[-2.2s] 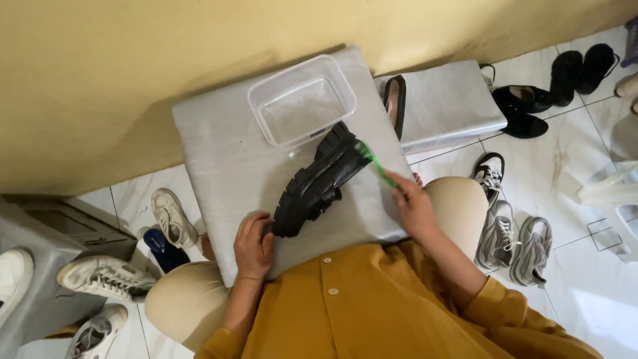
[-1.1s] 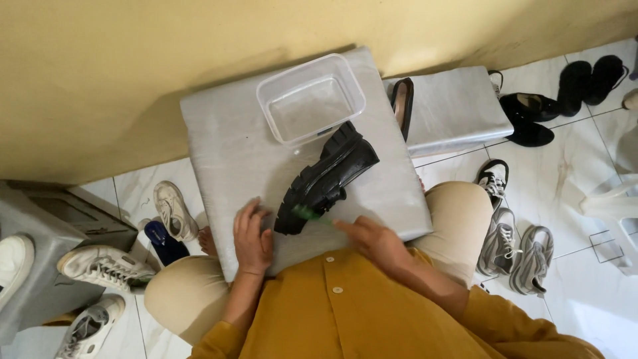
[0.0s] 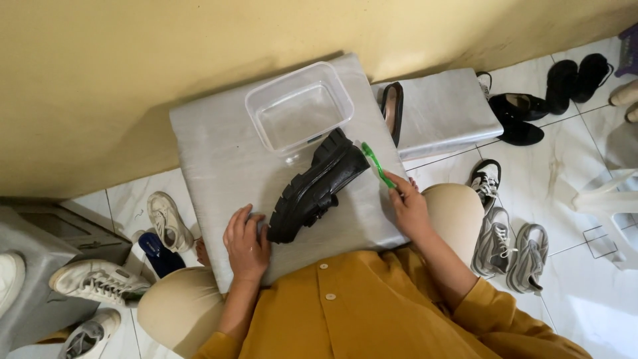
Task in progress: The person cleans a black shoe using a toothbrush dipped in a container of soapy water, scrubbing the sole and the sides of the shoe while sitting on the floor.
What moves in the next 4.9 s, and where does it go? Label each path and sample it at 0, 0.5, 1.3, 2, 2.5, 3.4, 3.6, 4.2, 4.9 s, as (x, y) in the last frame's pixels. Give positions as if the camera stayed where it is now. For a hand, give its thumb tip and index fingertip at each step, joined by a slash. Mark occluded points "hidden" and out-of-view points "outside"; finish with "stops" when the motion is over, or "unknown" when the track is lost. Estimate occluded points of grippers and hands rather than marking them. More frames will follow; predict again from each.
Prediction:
green toothbrush: (378, 167) (379, 166) (396, 157) (385, 171) (392, 160) (338, 209) (381, 170) (351, 199) (361, 182)
right hand: (390, 190)/(381, 172) (396, 188)/(387, 171) (415, 177)/(403, 162) (406, 189)/(393, 174) (410, 179)/(400, 163) (358, 224)/(345, 211) (394, 190)/(388, 171) (370, 216)/(362, 199) (376, 206)/(369, 189)

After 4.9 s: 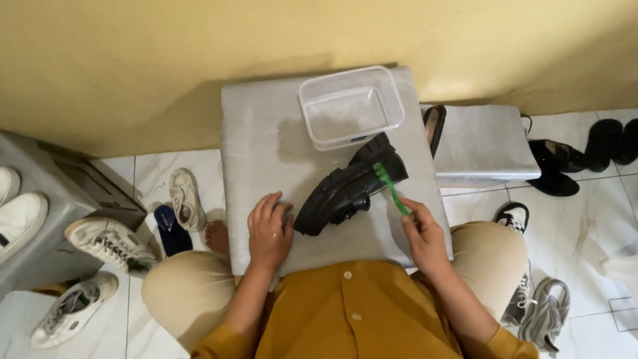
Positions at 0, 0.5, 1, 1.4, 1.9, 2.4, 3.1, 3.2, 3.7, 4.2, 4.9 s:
green toothbrush: (394, 191) (398, 194) (385, 201) (399, 186) (403, 183) (367, 210) (415, 185) (407, 186) (416, 179) (407, 180) (398, 141)
right hand: (406, 219)/(402, 201) (413, 224)/(407, 203) (402, 226)/(394, 208) (412, 210)/(406, 192) (421, 202)/(410, 187) (388, 231)/(376, 212) (430, 210)/(423, 193) (424, 212)/(417, 196) (433, 205)/(424, 189) (427, 205)/(416, 189) (415, 163)/(408, 146)

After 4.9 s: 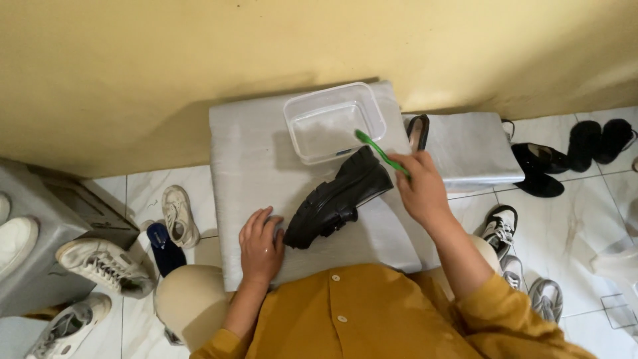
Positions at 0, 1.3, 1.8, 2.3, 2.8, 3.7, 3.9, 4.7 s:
green toothbrush: (382, 154) (365, 126) (383, 146) (394, 198) (377, 202) (391, 206) (386, 202) (402, 185)
right hand: (399, 174)/(391, 158) (387, 135)/(376, 129) (400, 162)/(391, 150) (406, 224)/(403, 208) (393, 226)/(386, 211) (403, 232)/(399, 216) (401, 228)/(396, 213) (417, 203)/(411, 191)

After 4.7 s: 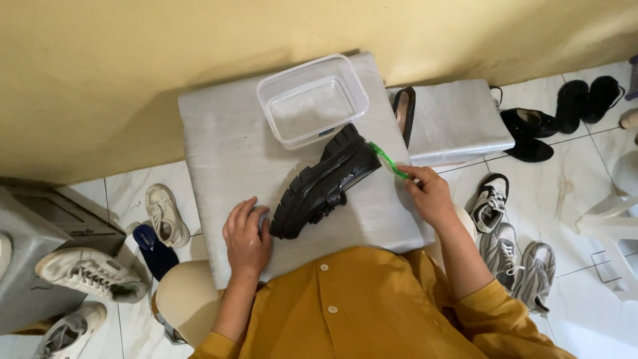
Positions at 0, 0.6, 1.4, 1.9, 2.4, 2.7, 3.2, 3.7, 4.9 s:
green toothbrush: (390, 163) (312, 228) (357, 204) (351, 205) (349, 212) (363, 197) (334, 205) (314, 223) (327, 223)
right hand: (406, 180)/(400, 168) (351, 242)/(330, 233) (376, 223)/(368, 209) (372, 225)/(364, 212) (369, 232)/(360, 217) (382, 221)/(374, 206) (363, 223)/(349, 212) (349, 241)/(328, 228) (353, 240)/(341, 228)

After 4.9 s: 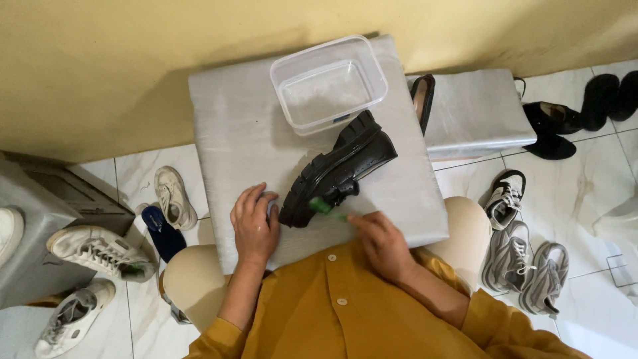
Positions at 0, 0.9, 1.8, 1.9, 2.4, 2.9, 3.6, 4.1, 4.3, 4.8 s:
green toothbrush: (336, 213) (328, 234) (371, 194) (380, 184) (371, 188) (400, 155) (402, 149) (405, 151) stops
right hand: (362, 232)/(350, 220) (359, 240)/(346, 235) (390, 216)/(384, 202) (396, 206)/(391, 193) (391, 210)/(384, 198) (417, 184)/(411, 169) (421, 175)/(414, 157) (432, 171)/(422, 158) (429, 172)/(419, 159) (430, 178)/(420, 163)

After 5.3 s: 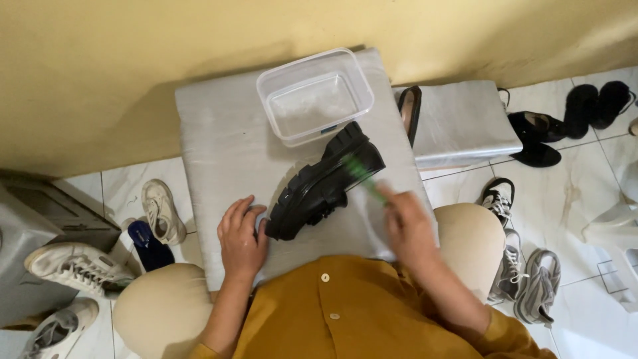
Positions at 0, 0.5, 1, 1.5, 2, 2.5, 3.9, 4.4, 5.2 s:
green toothbrush: (367, 181) (352, 183) (297, 231) (313, 203) (334, 203) (310, 231) (305, 247) (307, 235) (389, 173)
right hand: (390, 211)/(379, 190) (374, 212)/(364, 198) (341, 251)/(313, 236) (345, 236)/(327, 216) (362, 233)/(350, 210) (350, 262)/(326, 241) (344, 259)/(323, 249) (338, 255)/(322, 241) (406, 203)/(397, 183)

